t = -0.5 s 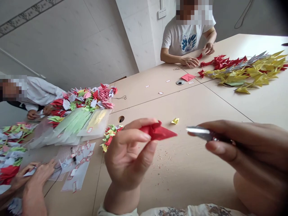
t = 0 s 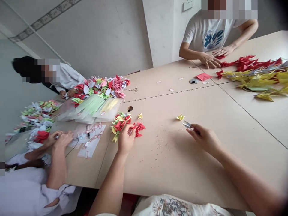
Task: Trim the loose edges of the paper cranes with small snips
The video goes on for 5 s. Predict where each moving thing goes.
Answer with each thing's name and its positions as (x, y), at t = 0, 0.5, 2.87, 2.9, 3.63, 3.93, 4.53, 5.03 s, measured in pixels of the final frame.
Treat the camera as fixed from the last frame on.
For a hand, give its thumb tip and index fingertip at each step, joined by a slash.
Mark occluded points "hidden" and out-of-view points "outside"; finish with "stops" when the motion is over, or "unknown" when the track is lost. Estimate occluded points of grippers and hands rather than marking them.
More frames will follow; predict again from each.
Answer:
small metal snips: (190, 126) (189, 120) (194, 111) (193, 111) (179, 126) (171, 135) (168, 136) (167, 137)
yellow paper crane: (180, 118) (180, 118) (157, 135) (157, 135) (158, 128) stops
left hand: (137, 126)/(134, 121) (154, 122)/(150, 116) (168, 146)/(164, 134) (167, 145)/(163, 134) (162, 138)/(157, 130) (160, 136)/(156, 129) (161, 134)/(157, 128) (162, 133)/(156, 131)
right hand: (183, 128)/(186, 125) (183, 126)/(184, 123) (189, 114)/(191, 115) (187, 114)/(190, 114) unknown

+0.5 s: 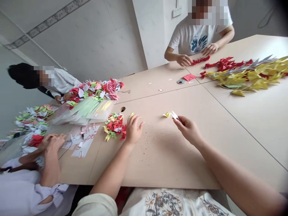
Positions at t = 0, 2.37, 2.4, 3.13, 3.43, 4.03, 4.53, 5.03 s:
small metal snips: (176, 117) (181, 109) (180, 109) (165, 123) (156, 131) (154, 132) stops
yellow paper crane: (166, 115) (143, 131) (142, 130) (144, 124) stops
left hand: (144, 120)/(140, 115) (152, 140)/(151, 130) (152, 139)/(151, 130) (148, 133)/(144, 127) (147, 132)/(144, 126) (147, 130)/(144, 125) (148, 129)/(143, 127) (148, 132)/(141, 129)
right hand: (171, 123)/(172, 120) (177, 112)/(179, 113) (175, 112)/(178, 112) unknown

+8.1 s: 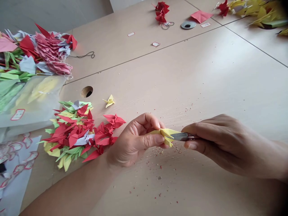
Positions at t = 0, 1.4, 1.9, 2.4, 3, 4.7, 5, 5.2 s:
small metal snips: (184, 137) (184, 136) (182, 128) (187, 123) (176, 104) (208, 58) stops
yellow paper crane: (166, 134) (165, 135) (165, 135) (163, 130) (156, 114) (195, 123) stops
small yellow paper crane: (110, 101) (110, 101) (110, 101) (110, 101) (110, 101) (133, 87) (124, 88) (124, 88)
light green paper crane: hidden hidden hidden hidden hidden (73, 108) (73, 108) (85, 103)
left hand: (174, 137)/(157, 131) (174, 136)/(157, 131) (173, 133)/(157, 130) (185, 140)/(160, 133) (156, 117)/(154, 116) (152, 86)/(140, 73) (84, 87)/(67, 83) (95, 90)/(81, 86)
right hand: (184, 141)/(186, 147) (183, 141)/(185, 147) (178, 137)/(185, 142) (166, 130)/(189, 137) (164, 117)/(162, 114) (196, 59)/(194, 59) stops

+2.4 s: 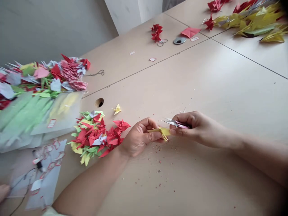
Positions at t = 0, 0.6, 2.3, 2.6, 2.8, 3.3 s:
small metal snips: (176, 124) (171, 109) (199, 67) (200, 67) (200, 67) hidden
yellow paper crane: (163, 132) (157, 118) (192, 125) stops
small yellow paper crane: (117, 109) (117, 109) (135, 96) (128, 98) (128, 98) hidden
light green paper crane: hidden hidden (91, 117) (91, 117) (99, 112) (154, 90)
left hand: (171, 136)/(156, 132) (154, 120)/(154, 120) (150, 96)/(140, 86) (98, 100)/(87, 98) (106, 102)/(96, 99) (159, 92)/(153, 86)
right hand: (159, 130)/(181, 135) (161, 120)/(161, 118) (187, 69)/(187, 68) stops

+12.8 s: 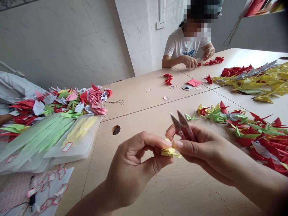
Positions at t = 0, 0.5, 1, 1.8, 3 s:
small metal snips: hidden hidden hidden (179, 144) (177, 150)
yellow paper crane: (171, 151) (171, 148) (172, 151) (155, 151) (159, 150)
left hand: (192, 167)/(173, 154) (178, 158)/(174, 151) (169, 152)/(174, 150) (166, 144)/(160, 144) (162, 143)/(163, 145)

